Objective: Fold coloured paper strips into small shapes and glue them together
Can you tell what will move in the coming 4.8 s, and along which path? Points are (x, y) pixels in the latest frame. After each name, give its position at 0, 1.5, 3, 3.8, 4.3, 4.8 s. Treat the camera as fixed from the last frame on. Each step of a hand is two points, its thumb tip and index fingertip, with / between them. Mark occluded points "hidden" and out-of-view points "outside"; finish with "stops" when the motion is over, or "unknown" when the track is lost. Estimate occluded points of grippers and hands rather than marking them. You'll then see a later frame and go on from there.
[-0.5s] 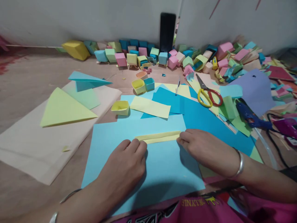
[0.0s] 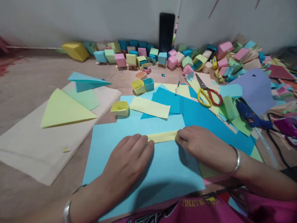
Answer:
narrow folded yellow paper strip: (161, 137) (159, 142) (157, 134) (167, 97) (167, 96) (111, 113)
left hand: (145, 150)/(149, 148) (151, 144)/(154, 142) (147, 137)/(142, 141) (138, 128)/(135, 133) (141, 130)/(140, 134) (139, 130)/(142, 127)
right hand: (182, 142)/(184, 147) (173, 137)/(171, 142) (173, 126)/(175, 131) (182, 106)/(179, 109) (180, 105)/(176, 108) (133, 129)/(141, 134)

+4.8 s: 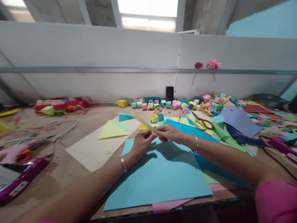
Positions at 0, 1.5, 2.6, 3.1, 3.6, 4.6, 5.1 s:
narrow folded yellow paper strip: (145, 123) (147, 137) (142, 134) (147, 133) (146, 131) (151, 126) (152, 124)
left hand: (158, 134)/(158, 135) (156, 137)/(158, 137) (156, 136)/(155, 139) (159, 140)/(156, 136) (161, 142)/(158, 138) (157, 142)/(156, 140) (158, 141)/(157, 142)
right hand: (154, 133)/(158, 139) (155, 137)/(155, 143) (159, 138)/(157, 141) (158, 141)/(157, 143) stops

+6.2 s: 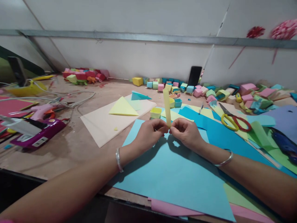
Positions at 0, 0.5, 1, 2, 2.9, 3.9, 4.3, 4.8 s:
narrow folded yellow paper strip: (168, 108) (165, 110) (165, 109) (163, 113) (162, 120) (170, 125) (172, 141) (169, 148)
left hand: (167, 129)/(168, 132) (172, 126)/(169, 130) (170, 127)/(167, 130) (170, 130)/(167, 128) (173, 131)/(169, 133) (173, 131)/(169, 134) (171, 133)/(170, 133) (174, 130)/(169, 131)

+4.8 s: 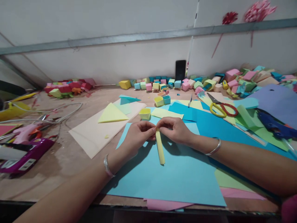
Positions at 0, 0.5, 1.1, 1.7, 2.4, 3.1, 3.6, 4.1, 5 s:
narrow folded yellow paper strip: (160, 147) (164, 149) (161, 132) (156, 120) (157, 116) (156, 118) (160, 134) (160, 135) (159, 144)
right hand: (161, 129)/(157, 131) (159, 131)/(157, 129) (159, 130)/(158, 131) (158, 130)/(160, 129) (157, 129)/(160, 126) (160, 131)/(162, 128) (162, 133)/(161, 131) stops

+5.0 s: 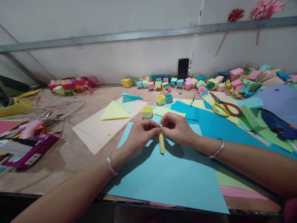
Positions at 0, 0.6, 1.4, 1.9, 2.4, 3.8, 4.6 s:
narrow folded yellow paper strip: (161, 142) (161, 136) (157, 118) (156, 120) (158, 120) (160, 133) (160, 136)
left hand: (164, 130)/(163, 130) (161, 125)/(158, 127) (164, 126)/(162, 127) (163, 130)/(161, 128) (163, 130)/(160, 128) (163, 128)/(159, 123) (160, 133)/(158, 131)
right hand: (162, 130)/(162, 127) (164, 129)/(157, 130) (161, 125)/(163, 125) (160, 126)/(161, 127) (161, 128)/(162, 127) (161, 127)/(158, 124) (162, 129)/(157, 128)

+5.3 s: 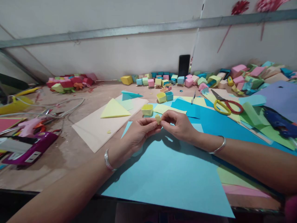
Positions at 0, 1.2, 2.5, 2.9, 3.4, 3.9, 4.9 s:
narrow folded yellow paper strip: (158, 120) (158, 121) (160, 130) (160, 129) (160, 126) (160, 124) hidden
left hand: (162, 124)/(159, 124) (163, 128)/(159, 126) (164, 131)/(159, 129) (161, 129)/(154, 127) (162, 124)/(156, 125) stops
right hand: (162, 123)/(163, 124) (161, 127)/(163, 126) (162, 129)/(162, 127) (165, 127)/(161, 129) (161, 123)/(161, 128) (162, 124)/(165, 125) (159, 123)/(168, 130)

